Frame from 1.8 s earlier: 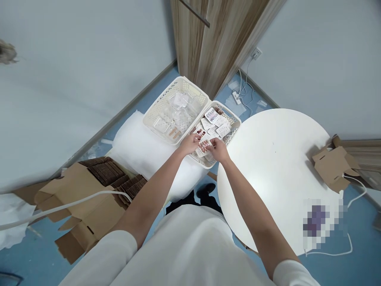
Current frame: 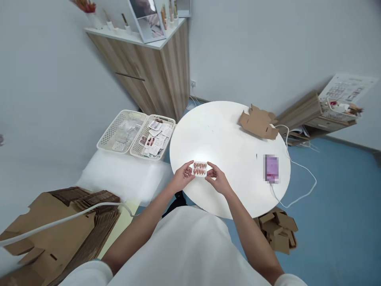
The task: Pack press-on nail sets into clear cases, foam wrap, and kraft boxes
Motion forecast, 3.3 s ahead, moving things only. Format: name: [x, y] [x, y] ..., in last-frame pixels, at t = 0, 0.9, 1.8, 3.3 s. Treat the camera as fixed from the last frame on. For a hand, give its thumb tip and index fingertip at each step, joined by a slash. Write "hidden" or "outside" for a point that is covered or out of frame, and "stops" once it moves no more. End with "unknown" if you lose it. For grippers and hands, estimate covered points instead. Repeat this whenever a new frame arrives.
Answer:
card of pink-brown press-on nails: [200, 168] [226, 180] [186, 164] [186, 151]
left hand: [196, 175]/[195, 160] [221, 188]/[221, 172] [180, 170]/[182, 160] [180, 163]/[180, 152]
right hand: [207, 177]/[208, 161] [234, 190]/[234, 175] [191, 171]/[191, 160] [185, 164]/[192, 155]

